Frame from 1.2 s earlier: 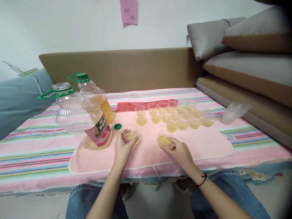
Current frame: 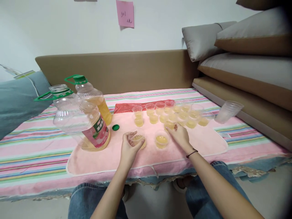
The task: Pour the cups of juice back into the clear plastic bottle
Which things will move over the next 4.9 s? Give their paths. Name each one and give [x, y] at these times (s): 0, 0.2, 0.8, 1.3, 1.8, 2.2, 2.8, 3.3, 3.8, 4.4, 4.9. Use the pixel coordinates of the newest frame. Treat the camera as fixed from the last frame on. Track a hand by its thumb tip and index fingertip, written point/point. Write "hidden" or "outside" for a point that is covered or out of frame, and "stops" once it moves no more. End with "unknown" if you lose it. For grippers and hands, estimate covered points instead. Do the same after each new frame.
clear plastic cup: [138, 142] [139, 141] [143, 139] [145, 136] [147, 134] [149, 134] [152, 136] stops
clear plastic cup: [170, 125] [170, 126] [176, 134] [177, 132] [176, 131] stops
left hand: [144, 139]/[133, 135] [145, 140]/[134, 134] [150, 140]/[140, 130] [150, 139]/[143, 126] [150, 139]/[147, 125] [148, 139]/[149, 125] [149, 140]/[152, 124] [149, 139]/[154, 124] stops
right hand: [167, 127]/[171, 127] [167, 129]/[171, 127] [173, 138]/[176, 130] [173, 135]/[177, 125] [177, 136]/[178, 124] [179, 136]/[178, 123] stops

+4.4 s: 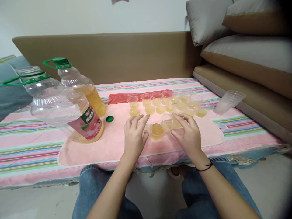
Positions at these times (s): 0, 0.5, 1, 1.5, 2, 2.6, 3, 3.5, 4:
clear plastic cup: [146, 128] [147, 127] [142, 124] [139, 120] [142, 114] [154, 107] [159, 111] [164, 111] [157, 107]
clear plastic cup: [168, 123] [169, 123] [173, 124] [172, 121] [169, 119] [166, 119] [166, 119] stops
left hand: [143, 130]/[148, 116] [143, 130]/[148, 116] [145, 130]/[140, 115] [144, 120]/[135, 115] [150, 114]/[142, 106] [157, 112]/[161, 100] [161, 108]/[170, 104] [165, 108]/[176, 107] [156, 111]/[165, 102]
right hand: [174, 128]/[172, 114] [175, 128]/[172, 114] [171, 128]/[175, 115] [168, 122]/[174, 115] [165, 122]/[170, 115] [163, 122]/[167, 115] [163, 122]/[167, 116] [165, 123]/[169, 116] [169, 126]/[173, 116]

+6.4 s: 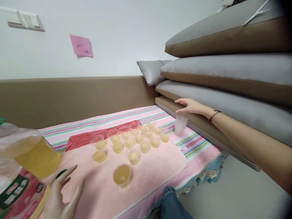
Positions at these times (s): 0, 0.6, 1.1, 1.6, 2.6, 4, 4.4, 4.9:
clear plastic cup: [122, 175] [122, 175] [125, 181] [117, 186] outside outside outside outside
right hand: [177, 113]/[173, 104] [128, 194]/[131, 170] [116, 193]/[125, 169] [106, 201]/[117, 172] outside outside outside outside

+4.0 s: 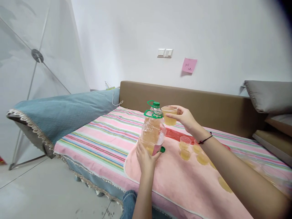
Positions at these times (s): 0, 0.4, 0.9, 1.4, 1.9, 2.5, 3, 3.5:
clear plastic cup: [170, 116] [170, 115] [171, 114] [171, 113] [172, 112] [171, 110] [172, 109] [171, 107]
right hand: [165, 114]/[167, 107] [165, 114]/[167, 107] [166, 115]/[167, 106] [166, 114]/[166, 106] [166, 114]/[165, 106] [165, 113]/[163, 107] stops

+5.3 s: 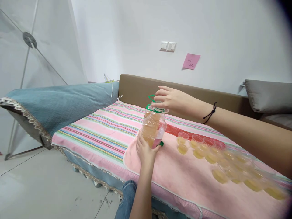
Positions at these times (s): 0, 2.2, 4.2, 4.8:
clear plastic cup: [220, 175] [220, 175] [220, 175] [218, 167]
clear plastic cup: [235, 176] [235, 176] [236, 170] [241, 171]

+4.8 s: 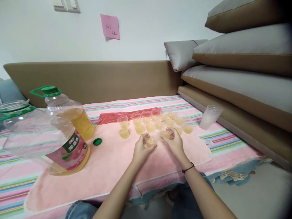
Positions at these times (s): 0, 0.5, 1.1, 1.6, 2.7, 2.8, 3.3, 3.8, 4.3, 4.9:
clear plastic cup: [150, 142] [146, 151] [148, 153] stops
clear plastic cup: [166, 134] [161, 138] [159, 139] [159, 139] [155, 142] [155, 142] [154, 142] [158, 139] [156, 142] [150, 144]
clear plastic cup: [124, 133] [124, 133] [124, 133] [124, 133] [126, 140] [127, 142] [129, 145] [130, 145] [131, 144] [126, 146]
left hand: [155, 145]/[149, 135] [151, 157]/[145, 145] [136, 154]/[135, 142] [126, 137]/[115, 130] [131, 137]/[123, 128] [132, 139]/[124, 130] [137, 144]/[127, 133] [138, 146]/[129, 133] [139, 146]/[129, 133] [134, 145]/[125, 133]
right hand: [161, 135]/[166, 129] [158, 142]/[160, 131] [160, 142]/[159, 132] [163, 144]/[158, 132] [162, 142]/[150, 135] [161, 142]/[149, 136] [161, 141]/[149, 138] [164, 141]/[158, 131] [162, 141]/[152, 135] [153, 142]/[145, 146]

